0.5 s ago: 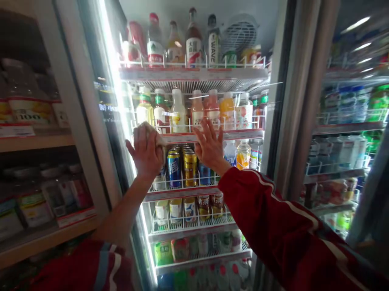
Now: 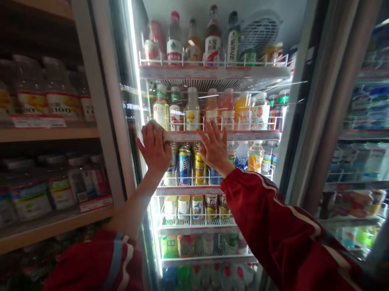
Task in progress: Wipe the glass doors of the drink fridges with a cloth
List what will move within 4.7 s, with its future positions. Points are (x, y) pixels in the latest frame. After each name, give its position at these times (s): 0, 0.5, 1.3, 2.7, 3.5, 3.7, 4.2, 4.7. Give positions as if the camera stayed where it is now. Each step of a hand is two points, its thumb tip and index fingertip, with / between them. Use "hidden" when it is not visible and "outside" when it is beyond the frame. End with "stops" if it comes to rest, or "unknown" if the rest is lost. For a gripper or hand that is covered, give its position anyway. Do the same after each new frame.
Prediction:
small beige cloth: (157, 132) (145, 136) (152, 137) (185, 155) (184, 155) (163, 153) (185, 155) (195, 155)
left hand: (169, 143)/(163, 129) (157, 143)/(149, 129) (162, 147)/(156, 132) (191, 166)/(191, 154) (185, 166)/(186, 154) (170, 162)/(168, 151) (187, 167)/(189, 156) (197, 163)/(193, 147)
right hand: (200, 144)/(196, 129) (201, 144)/(196, 131) (198, 150)/(192, 137) (198, 156)/(194, 145) (205, 156)/(201, 143) (207, 156)/(202, 144) (209, 158)/(204, 145) (200, 168)/(193, 159)

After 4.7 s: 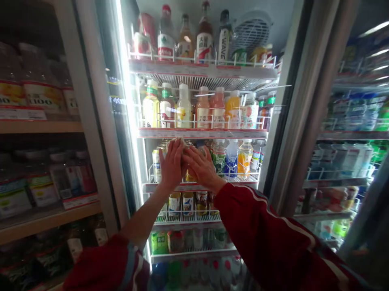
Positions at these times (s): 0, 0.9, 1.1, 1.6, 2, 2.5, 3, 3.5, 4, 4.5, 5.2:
small beige cloth: (184, 152) (132, 162) (129, 166) (135, 172) (153, 160) (158, 158) (176, 149) (196, 147) (208, 151) (222, 153) (252, 144)
left hand: (185, 160)/(182, 144) (130, 180)/(118, 166) (124, 187)/(114, 172) (131, 193)/(124, 178) (147, 187)/(141, 171) (154, 185)/(149, 170) (166, 180)/(161, 164) (182, 175)/(177, 159) (190, 174)/(183, 158) (209, 173)/(205, 156) (228, 170)/(225, 154)
right hand: (188, 165)/(182, 156) (142, 177)/(128, 170) (139, 175)/(126, 170) (146, 182)/(131, 178) (163, 171)/(149, 164) (165, 173)/(153, 167) (180, 166)/(170, 158) (199, 163)/(190, 154) (211, 167)/(203, 159) (226, 167)/(219, 159) (250, 159)/(244, 150)

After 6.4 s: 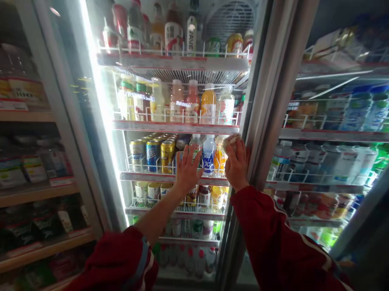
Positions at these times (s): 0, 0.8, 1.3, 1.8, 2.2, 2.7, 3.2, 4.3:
small beige cloth: (231, 143) (186, 161) (175, 156) (157, 159) (151, 155) (142, 155) (127, 153) (105, 174)
left hand: (203, 168)/(202, 152) (175, 172)/(174, 156) (158, 168)/(155, 153) (147, 168)/(139, 152) (141, 168)/(134, 153) (132, 167)/(123, 152) (121, 168)/(111, 153) (103, 184)/(96, 168)
right hand: (229, 158)/(226, 146) (190, 172)/(181, 164) (178, 169)/(169, 161) (162, 168)/(151, 162) (154, 168)/(144, 161) (146, 167)/(136, 161) (131, 166)/(121, 160) (111, 181)/(101, 179)

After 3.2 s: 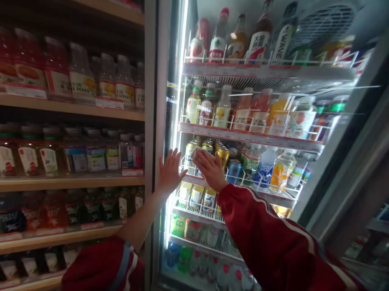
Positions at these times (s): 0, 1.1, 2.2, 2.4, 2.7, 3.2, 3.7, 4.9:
small beige cloth: (198, 154) (172, 171) (168, 176) (176, 162) (178, 173) (185, 168) (190, 163) (249, 154)
left hand: (186, 168)/(180, 152) (166, 180)/(163, 164) (162, 186)/(159, 170) (166, 186)/(164, 168) (172, 185)/(170, 167) (176, 184)/(176, 167) (178, 183)/(179, 166) (203, 185)/(206, 167)
right hand: (199, 168)/(192, 160) (177, 179)/(168, 175) (174, 182)/(164, 180) (180, 174)/(171, 168) (185, 180)/(174, 177) (190, 175)/(183, 169) (193, 172)/(186, 165) (243, 171)/(237, 162)

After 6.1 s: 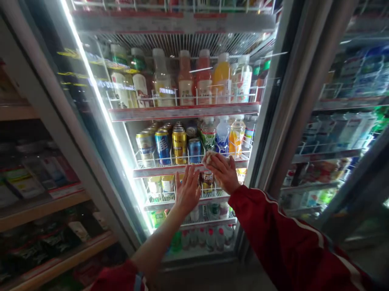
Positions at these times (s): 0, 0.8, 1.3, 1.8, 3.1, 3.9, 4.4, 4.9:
small beige cloth: (209, 159) (255, 142) (260, 142) (263, 122) (230, 84) (183, 97) (176, 111) (167, 115)
left hand: (198, 187)/(199, 170) (228, 177)/(232, 162) (222, 176)/(226, 162) (224, 160)/(231, 145) (182, 126)/(175, 104) (178, 125)/(177, 104) (183, 121)/(181, 102) (171, 124)/(167, 108)
right hand: (213, 171)/(206, 166) (252, 157)/(248, 147) (253, 156)/(257, 145) (255, 137)/(259, 122) (224, 108)/(219, 91) (188, 122)/(183, 94) (200, 109)/(197, 85) (193, 112)/(191, 91)

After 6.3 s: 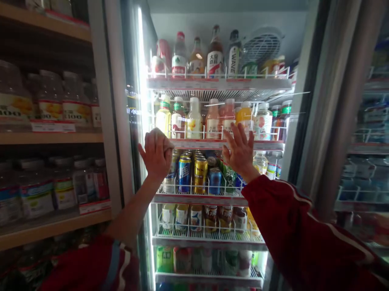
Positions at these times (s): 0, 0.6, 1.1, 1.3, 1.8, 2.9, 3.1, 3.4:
small beige cloth: (162, 139) (185, 146) (195, 149) (207, 158) (215, 149) (232, 145) (241, 142) (243, 146)
left hand: (171, 149)/(166, 135) (191, 153)/(189, 138) (197, 155)/(197, 141) (207, 166)/(211, 154) (213, 161)/(212, 141) (199, 163)/(198, 147) stops
right hand: (223, 146)/(222, 131) (225, 146)/(222, 131) (226, 145)/(223, 131) (226, 146)/(223, 131) (218, 152)/(213, 139) (229, 158)/(225, 147) (234, 157)/(232, 144) (239, 160)/(236, 148)

